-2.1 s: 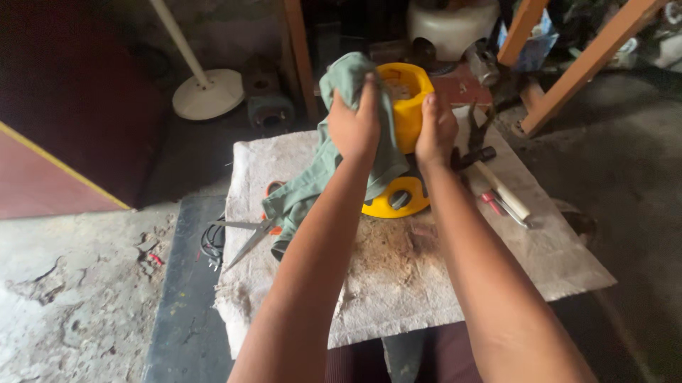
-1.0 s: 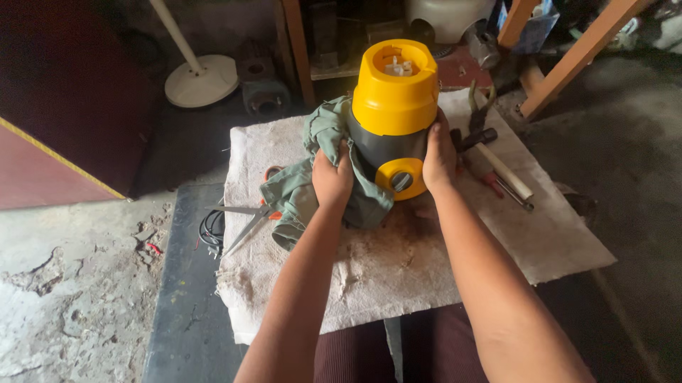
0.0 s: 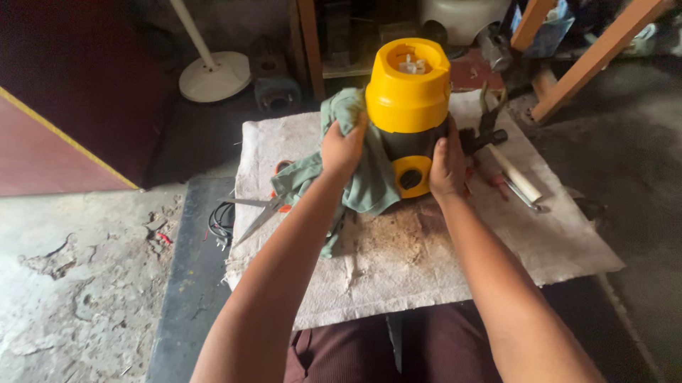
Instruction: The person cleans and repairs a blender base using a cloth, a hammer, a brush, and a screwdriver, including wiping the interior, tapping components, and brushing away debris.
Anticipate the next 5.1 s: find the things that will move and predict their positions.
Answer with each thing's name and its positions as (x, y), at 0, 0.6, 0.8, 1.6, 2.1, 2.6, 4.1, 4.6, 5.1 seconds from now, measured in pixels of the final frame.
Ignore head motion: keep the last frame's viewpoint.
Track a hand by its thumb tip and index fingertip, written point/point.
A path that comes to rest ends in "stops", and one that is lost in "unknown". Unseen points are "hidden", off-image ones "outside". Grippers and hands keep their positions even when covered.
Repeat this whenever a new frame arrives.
green cloth: (346, 170) (361, 114) (323, 162) (336, 120) (322, 153) (331, 162) (320, 172) stops
yellow and black blender base: (408, 120) (423, 112) (402, 120) stops
left hand: (363, 115)/(356, 118) (379, 181)/(389, 151) (335, 125)/(304, 125) (332, 43)/(340, 42) (343, 177)/(335, 163) (379, 159)/(334, 110) (379, 189)/(338, 133) (388, 191)/(354, 138) (388, 190)/(354, 138)
right hand: (444, 138)/(448, 112) (440, 145)/(447, 118) (439, 145)/(447, 119) (442, 149)/(449, 123) (441, 148)/(448, 123) (440, 147)/(449, 121) (419, 177)/(446, 126) (411, 181)/(448, 128) (413, 174)/(447, 125)

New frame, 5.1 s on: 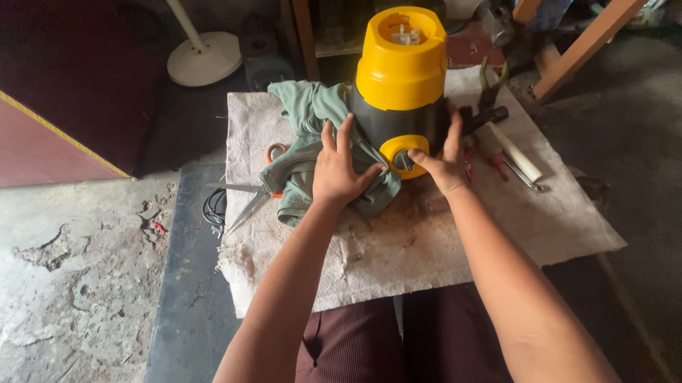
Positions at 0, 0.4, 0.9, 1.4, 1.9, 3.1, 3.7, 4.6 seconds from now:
left hand: (384, 169)/(348, 115) (384, 170)/(346, 116) (384, 170)/(347, 115) (382, 150)/(343, 118) (398, 165)/(340, 122) (394, 178)/(340, 121) (403, 160)/(340, 123) (395, 158)/(339, 124)
right hand: (411, 152)/(446, 99) (409, 151)/(448, 107) (402, 168)/(448, 111) (413, 164)/(443, 112) (412, 149)/(447, 115) (414, 159)/(444, 114) (409, 164)/(444, 113) (404, 170)/(446, 116)

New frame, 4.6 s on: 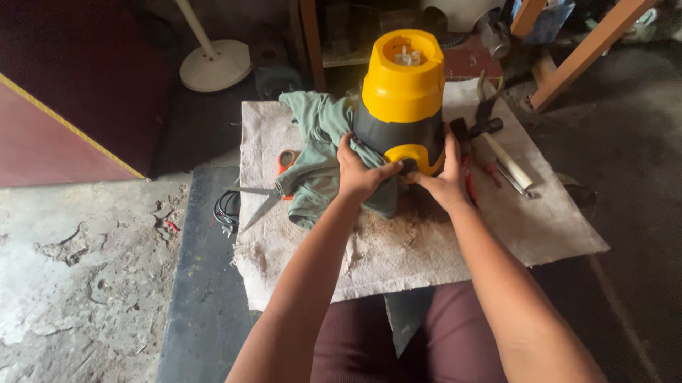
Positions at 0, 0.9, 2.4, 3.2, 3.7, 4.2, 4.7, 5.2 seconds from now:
left hand: (399, 164)/(346, 133) (396, 160)/(343, 128) (409, 182)/(347, 136) (399, 172)/(347, 137) stops
right hand: (407, 174)/(445, 124) (411, 165)/(440, 124) (412, 160)/(447, 122) (413, 164)/(443, 126) (414, 164)/(442, 127) (416, 164)/(441, 127) (414, 166)/(442, 128) (416, 171)/(441, 126)

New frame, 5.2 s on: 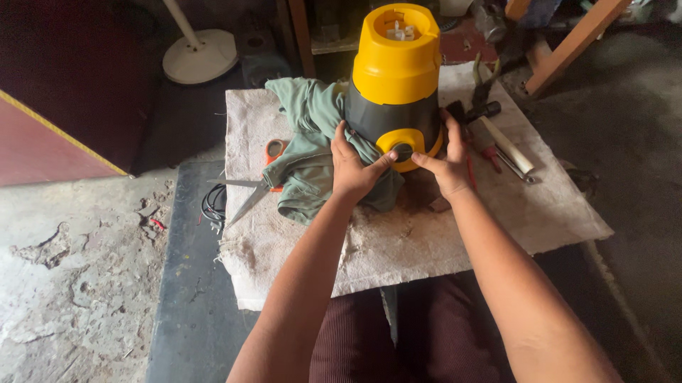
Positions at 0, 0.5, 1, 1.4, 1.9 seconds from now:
green cloth: (320, 147) (319, 147) (319, 147) (317, 146) (340, 90)
left hand: (395, 156)/(340, 123) (396, 156)/(340, 122) (395, 155)/(340, 122) (381, 148)/(339, 125) outside
right hand: (413, 157)/(438, 109) (414, 157)/(439, 110) (408, 158)/(440, 109) (420, 153)/(439, 111) (422, 146)/(437, 112)

